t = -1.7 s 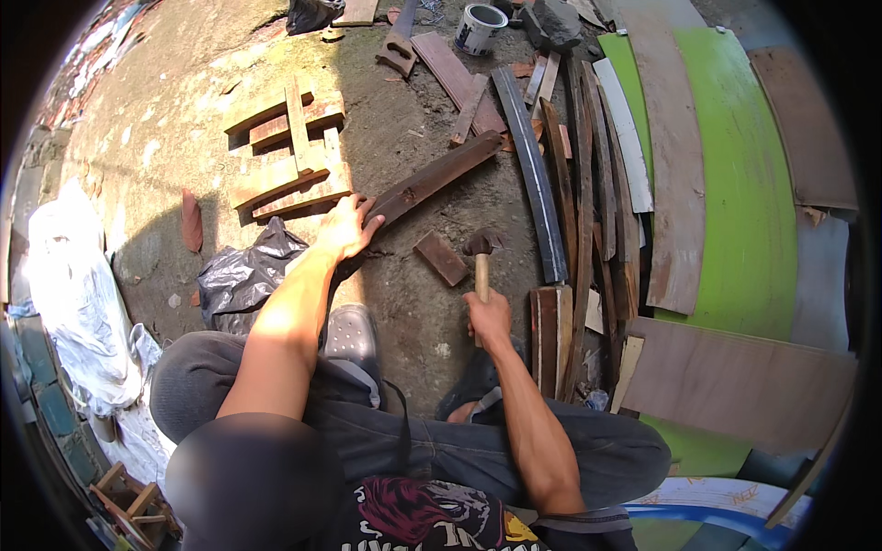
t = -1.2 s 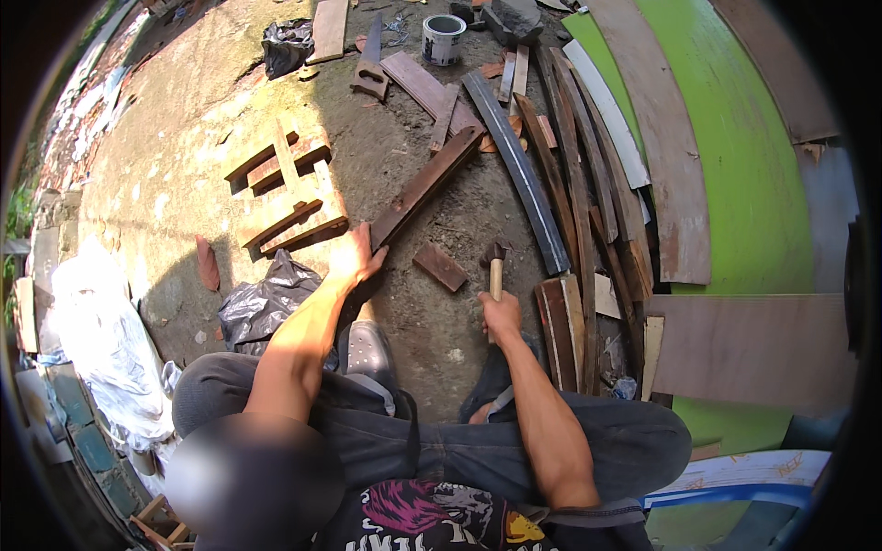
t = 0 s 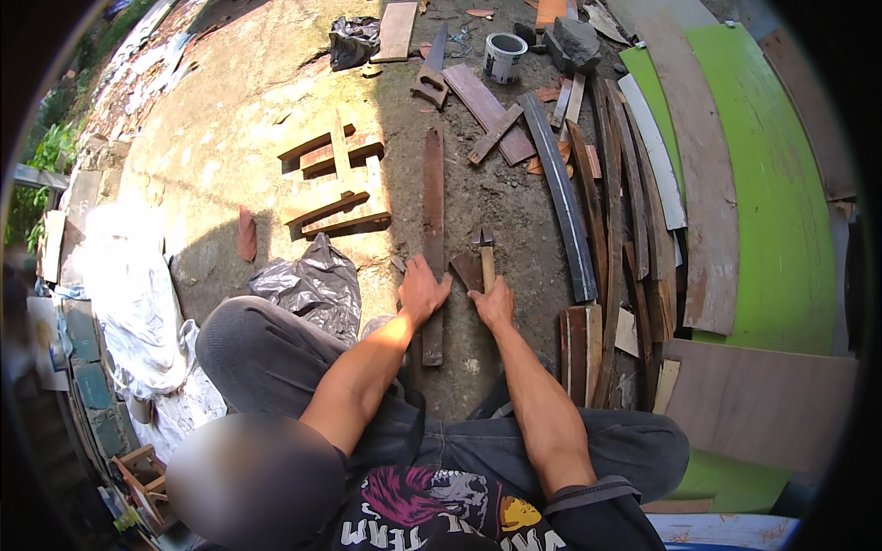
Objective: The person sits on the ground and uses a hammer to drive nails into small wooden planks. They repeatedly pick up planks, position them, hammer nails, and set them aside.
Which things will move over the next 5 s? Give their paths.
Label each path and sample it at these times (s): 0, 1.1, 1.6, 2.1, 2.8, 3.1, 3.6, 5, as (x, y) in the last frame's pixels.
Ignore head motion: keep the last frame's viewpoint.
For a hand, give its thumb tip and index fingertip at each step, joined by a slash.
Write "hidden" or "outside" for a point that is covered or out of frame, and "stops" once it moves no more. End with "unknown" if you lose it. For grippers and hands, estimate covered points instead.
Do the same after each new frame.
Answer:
claw hammer with wooden handle: (488, 264) (480, 245) (529, 218) (537, 271) (523, 236) (480, 213) (483, 214) (478, 226)
long dark plank with white stripe: (434, 248) (463, 249) (460, 238) stops
small brown wood block: (466, 271) (468, 264) (469, 259) (465, 258) (458, 255) (448, 254) (443, 252) (441, 254)
left hand: (447, 276)/(420, 260) (463, 239)/(447, 248) (453, 243)/(453, 261) (458, 242)/(458, 259) (455, 236)/(437, 254) (457, 237)/(445, 255) (459, 240)/(452, 260) (465, 249)/(459, 269)
right hand: (467, 292)/(491, 284) (478, 278)/(493, 253) (548, 244)/(541, 218) (542, 259)/(546, 258) (515, 176)/(525, 202) (456, 157)/(465, 175) (464, 160)/(471, 177) (467, 168)/(478, 179)

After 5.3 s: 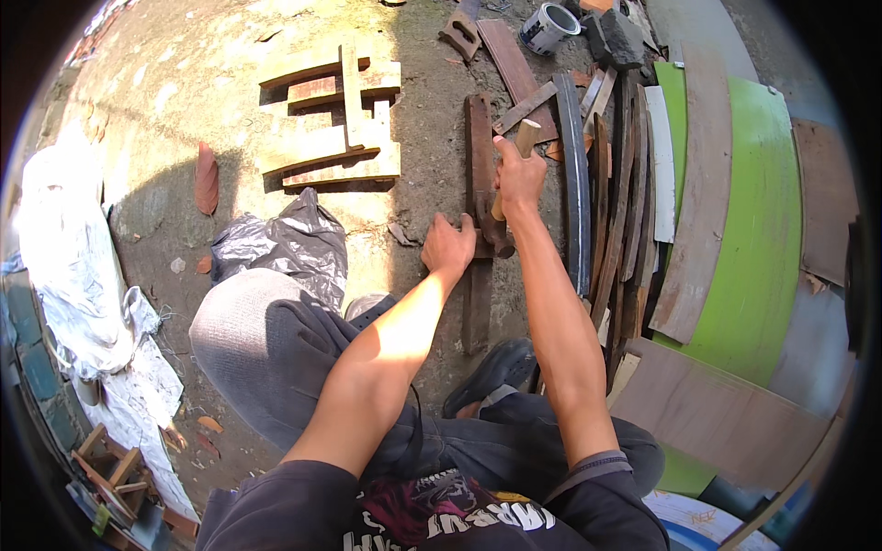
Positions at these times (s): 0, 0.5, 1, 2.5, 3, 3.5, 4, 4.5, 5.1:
claw hammer with wooden handle: (499, 207) (498, 202) (506, 187) (602, 277) (723, 300) (716, 314) (732, 359) (717, 437) (622, 280)
long dark plank with white stripe: (481, 218) (477, 218) (478, 207) (476, 210) (477, 188) (477, 188) (475, 190) (474, 223) (508, 159)
small brown wood block: (480, 244) (417, 226) stops
left hand: (467, 213)/(447, 220) (489, 139)/(485, 115) (487, 110)/(474, 101) (480, 115)/(464, 95) (429, 171)/(431, 169) (464, 104)/(453, 91) (479, 167)/(435, 150) (485, 206)/(439, 179) (488, 145)/(468, 133)
right hand: (497, 140)/(504, 156) (487, 153)/(490, 163) (500, 119)/(490, 146) (672, 318)/(644, 344) (775, 302)/(754, 337) (770, 305)/(750, 341) (797, 372)/(770, 407) (803, 426)/(773, 468) (632, 250)/(626, 282)

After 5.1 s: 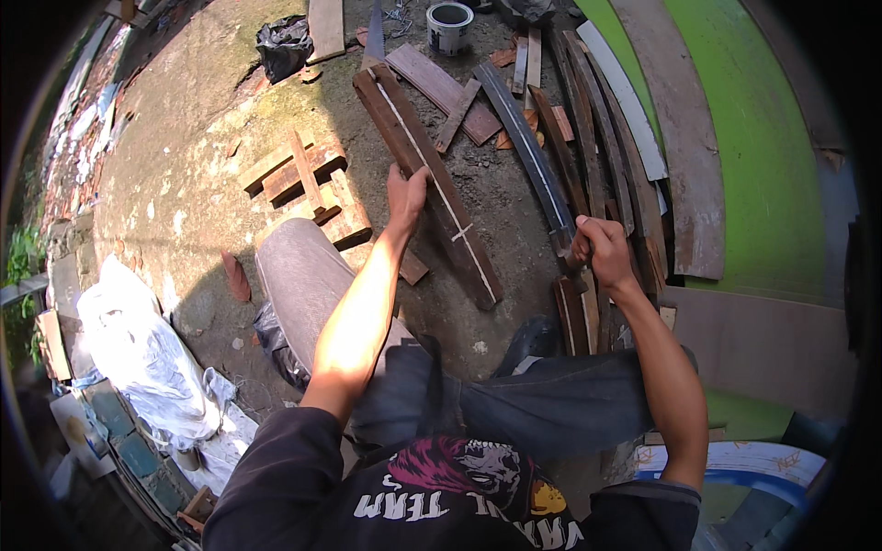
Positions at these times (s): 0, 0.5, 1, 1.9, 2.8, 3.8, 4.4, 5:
claw hammer with wooden handle: (579, 251) (561, 237) (561, 240) (558, 245) (555, 233) (464, 259) (461, 248) (459, 266)
long dark plank with white stripe: (431, 183) (459, 186) (506, 227) (459, 266) (456, 259) (449, 253) stops
left hand: (427, 170)/(413, 165) (429, 169)/(399, 157) (401, 145)/(415, 136) (374, 172)/(384, 167) (455, 249)/(437, 226) (451, 281)/(453, 205) stops
right hand: (579, 217)/(586, 251) (564, 192)/(564, 221) (569, 235)/(578, 229) (560, 251)/(576, 250) (553, 213)/(557, 217) (438, 202)/(450, 225) (437, 182)/(445, 203) (453, 219)/(460, 237)

